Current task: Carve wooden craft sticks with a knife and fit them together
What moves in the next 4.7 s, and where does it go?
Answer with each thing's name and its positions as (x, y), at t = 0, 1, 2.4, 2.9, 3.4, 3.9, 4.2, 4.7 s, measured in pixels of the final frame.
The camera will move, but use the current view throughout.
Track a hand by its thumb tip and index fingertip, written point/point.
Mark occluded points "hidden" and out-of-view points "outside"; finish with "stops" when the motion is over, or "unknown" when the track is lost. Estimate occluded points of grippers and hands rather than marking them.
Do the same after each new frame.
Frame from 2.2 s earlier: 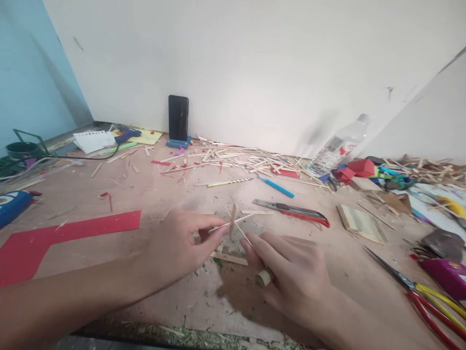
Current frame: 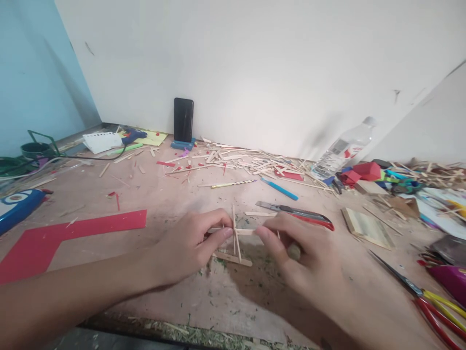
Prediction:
interlocked craft stick assembly: (236, 232) (237, 254) (240, 250) (242, 257) (242, 253) (240, 252) (241, 248) (247, 237)
wooden-handled carving knife: hidden (270, 276) (277, 271) (273, 276) (277, 265) (277, 262) (272, 247) (296, 227)
left hand: (233, 230)/(229, 244) (228, 255)/(224, 267) (236, 249)/(231, 264) (235, 257)/(221, 271) (237, 246)/(217, 265) (235, 247)/(220, 265) (235, 250)/(217, 267) (239, 242)/(222, 263)

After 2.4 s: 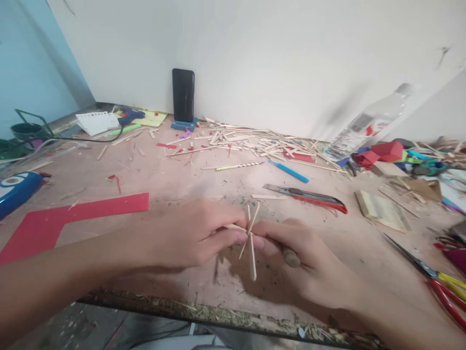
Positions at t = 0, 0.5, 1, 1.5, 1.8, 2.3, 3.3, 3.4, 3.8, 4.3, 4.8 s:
interlocked craft stick assembly: (250, 234) (252, 241) (251, 237) (250, 236) (251, 232) (258, 221) (256, 242) (254, 242) (253, 232) (260, 244) (247, 218)
wooden-handled carving knife: (290, 256) (285, 260) (290, 250) (290, 247) (286, 231) (316, 210) (308, 225) (308, 228) (303, 227) (304, 219) (309, 218)
left hand: (246, 233)/(240, 248) (245, 241)/(229, 255) (246, 230)/(225, 248) (244, 231)/(227, 248) (244, 234)/(225, 251) (249, 226)/(230, 247) (257, 237)/(225, 255) (254, 235)/(227, 251) (257, 228)/(239, 245) (258, 238)/(236, 258) (239, 215)/(224, 236)
right hand: (248, 239)/(251, 257) (239, 262)/(270, 270) (243, 245)/(250, 260) (244, 245)/(244, 250) (243, 237)/(248, 238) (259, 209)/(260, 213) (258, 233)/(253, 233) (260, 232)/(255, 233) (254, 239)/(252, 234) (269, 239)/(252, 234) (263, 215)/(266, 220)

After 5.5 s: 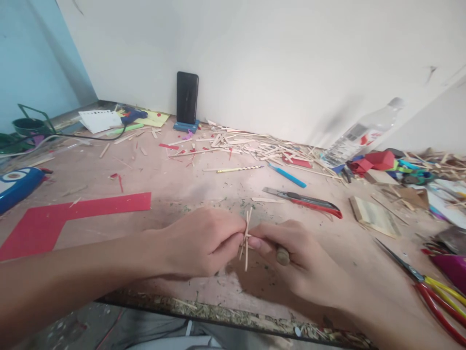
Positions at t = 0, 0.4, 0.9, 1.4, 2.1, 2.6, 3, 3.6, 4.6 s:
interlocked craft stick assembly: (247, 236) (249, 235) (242, 230) (239, 232) (292, 220) (221, 161) (172, 121) hidden (144, 96)
wooden-handled carving knife: (282, 256) (286, 255) (290, 246) (285, 251) (296, 251) (284, 227) (270, 229) (267, 232) (314, 202)
left hand: (243, 239)/(229, 249) (243, 238)/(231, 246) (238, 237)/(229, 245) (237, 236)/(229, 244) (241, 218)/(233, 233) (215, 174)/(213, 173) (177, 128)/(173, 123) unknown
right hand: (241, 243)/(253, 257) (241, 243)/(248, 251) (255, 235)/(251, 254) (247, 243)/(246, 249) (254, 234)/(258, 237) (253, 221)/(261, 225) (248, 225)/(261, 237) (258, 226)/(260, 241) (310, 173)/(286, 206)

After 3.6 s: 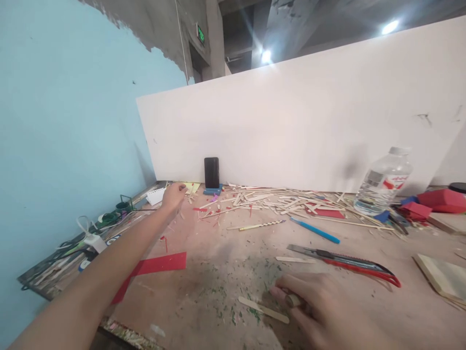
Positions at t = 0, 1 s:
wooden-handled carving knife: (292, 300) (306, 260)
right hand: (280, 291)/(286, 312) (290, 235)/(291, 265)

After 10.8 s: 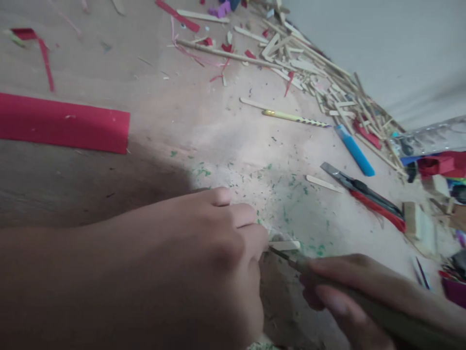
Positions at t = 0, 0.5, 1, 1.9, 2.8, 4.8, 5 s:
wooden-handled carving knife: hidden hidden (376, 209) (402, 235) (456, 269) hidden (414, 312)
flat wooden craft stick: (271, 246) (273, 247) (265, 247) (269, 251) (268, 249) (267, 260) (267, 260)
left hand: (224, 278)/(232, 285) (226, 277)/(230, 286) (220, 272)/(229, 272) (218, 268)/(236, 266) (224, 263)/(234, 276) (242, 246)/(226, 270) (239, 249)/(239, 260)

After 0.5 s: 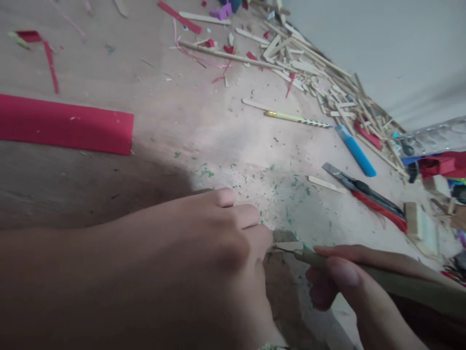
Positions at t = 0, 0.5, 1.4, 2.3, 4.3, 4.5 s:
wooden-handled carving knife: hidden (380, 208) (406, 234) (461, 268) hidden (419, 311)
flat wooden craft stick: (275, 247) (267, 247) (272, 251) (271, 249) (270, 260) (270, 260)
left hand: (229, 277)/(233, 286) (223, 273)/(232, 273) (221, 269)/(239, 266) (227, 263)/(237, 277) (244, 246)/(229, 270) (242, 249)/(242, 260)

